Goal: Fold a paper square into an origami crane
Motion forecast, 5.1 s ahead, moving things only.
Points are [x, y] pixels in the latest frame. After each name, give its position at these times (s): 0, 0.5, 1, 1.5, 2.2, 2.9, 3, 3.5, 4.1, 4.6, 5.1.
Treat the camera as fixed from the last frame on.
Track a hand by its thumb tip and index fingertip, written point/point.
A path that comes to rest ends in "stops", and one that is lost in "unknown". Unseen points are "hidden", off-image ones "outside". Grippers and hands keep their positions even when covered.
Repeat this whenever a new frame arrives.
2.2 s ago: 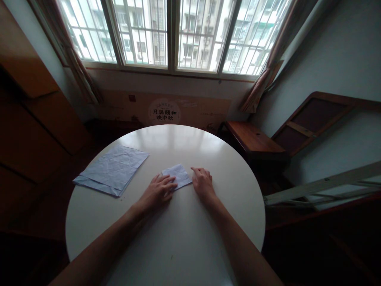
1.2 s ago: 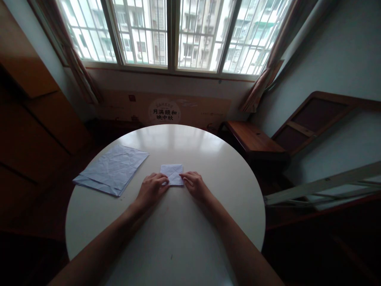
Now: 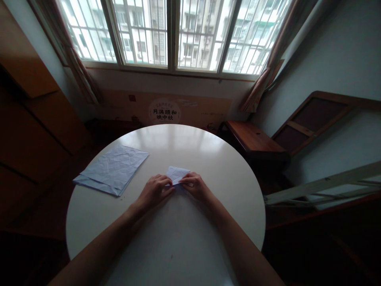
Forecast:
left hand: [173, 189]/[173, 187] [168, 186]/[169, 187] [163, 182]/[164, 185] [169, 186]/[171, 187] [162, 183]/[163, 184] [168, 185]/[168, 186] [169, 186]/[169, 187] [173, 189]/[173, 191] [170, 186]/[168, 189] [168, 186]/[166, 188] [161, 182]/[163, 182]
right hand: [181, 185]/[178, 183] [180, 184]/[179, 185] [183, 183]/[181, 183] [183, 183]/[181, 183] [184, 182]/[182, 183] [181, 184]/[181, 185] [180, 184]/[181, 186] [178, 187]/[178, 187] [181, 182]/[181, 182] [181, 181]/[184, 179] [182, 180]/[186, 179]

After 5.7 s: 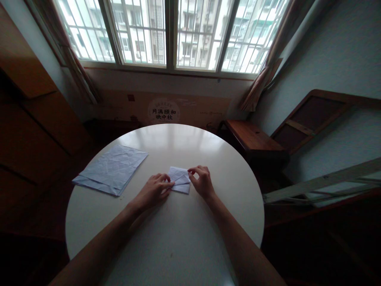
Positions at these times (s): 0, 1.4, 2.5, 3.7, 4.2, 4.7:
right hand: [189, 173]/[187, 173] [178, 184]/[177, 179] [183, 180]/[182, 180] [181, 182]/[178, 176] [179, 185]/[177, 177] [176, 184]/[174, 181]

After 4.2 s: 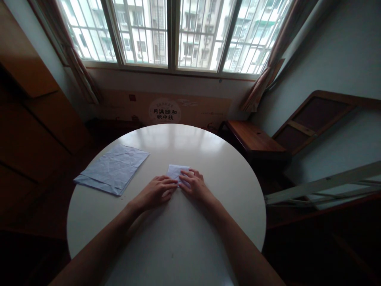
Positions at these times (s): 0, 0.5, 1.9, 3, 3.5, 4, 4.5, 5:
left hand: [171, 193]/[180, 188] [172, 188]/[175, 180] [168, 185]/[174, 182] [167, 188]/[177, 184] [171, 189]/[174, 186] [173, 188]/[174, 186] [169, 192]/[176, 187] [172, 187]/[175, 185]
right hand: [180, 185]/[178, 177] [177, 185]/[175, 181] [183, 181]/[180, 176] [178, 194]/[173, 184] [177, 193]/[173, 184] [179, 189]/[175, 186] [180, 188]/[178, 187] [179, 186]/[178, 187]

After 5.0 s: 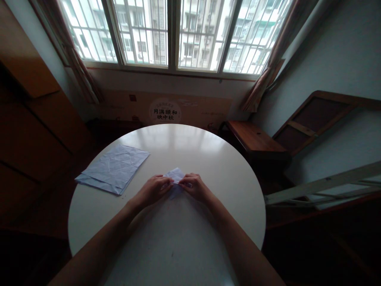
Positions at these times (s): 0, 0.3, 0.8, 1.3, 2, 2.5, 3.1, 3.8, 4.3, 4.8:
small folded pale blue origami paper: [176, 179] [175, 184] [176, 184] [171, 179] [172, 179] [172, 179] [176, 177] [174, 175] [177, 178] [172, 172]
left hand: [172, 186]/[175, 185] [170, 184]/[172, 184] [170, 186]/[175, 186] [166, 183]/[169, 182] [165, 183]/[164, 188] [166, 183]/[163, 188] [171, 185]/[172, 184] [172, 187]/[172, 188] [172, 188]/[173, 185] [172, 188]/[173, 181]
right hand: [179, 186]/[178, 187] [180, 184]/[179, 184] [182, 183]/[181, 181] [177, 186]/[177, 176] [181, 184]/[177, 180] [185, 180]/[184, 180] [180, 183]/[180, 175] [176, 185]/[177, 171] [187, 177]/[188, 172] [172, 189]/[171, 180]

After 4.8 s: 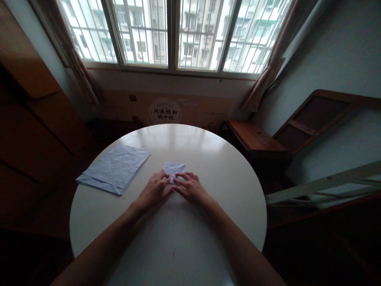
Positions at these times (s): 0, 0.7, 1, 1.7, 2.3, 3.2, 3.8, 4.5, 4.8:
small folded pale blue origami paper: [173, 172] [178, 177] stops
left hand: [173, 188]/[174, 181] [176, 195]/[183, 188] [177, 194]/[182, 189] [175, 192]/[180, 187] [173, 189]/[178, 187] [172, 185]/[179, 177] [171, 185]/[176, 182] [175, 192]/[180, 181] [176, 195]/[181, 183]
right hand: [173, 189]/[172, 180] [182, 182]/[181, 183] [182, 183]/[181, 184] [181, 199]/[178, 186] [178, 192]/[178, 187] [179, 182]/[182, 183] [180, 179]/[183, 181] [186, 188]/[184, 186] [185, 189]/[180, 190]

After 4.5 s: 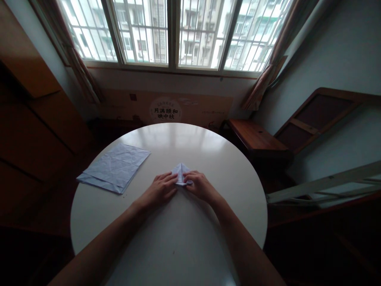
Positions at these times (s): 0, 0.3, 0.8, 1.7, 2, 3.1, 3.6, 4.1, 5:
right hand: [186, 187]/[184, 185] [185, 188]/[180, 189] [185, 187]/[181, 188] [183, 179]/[184, 170] [184, 180]/[184, 168] [185, 179]/[184, 179] [185, 181]/[184, 182] [185, 184]/[183, 184] [182, 185]/[182, 187]

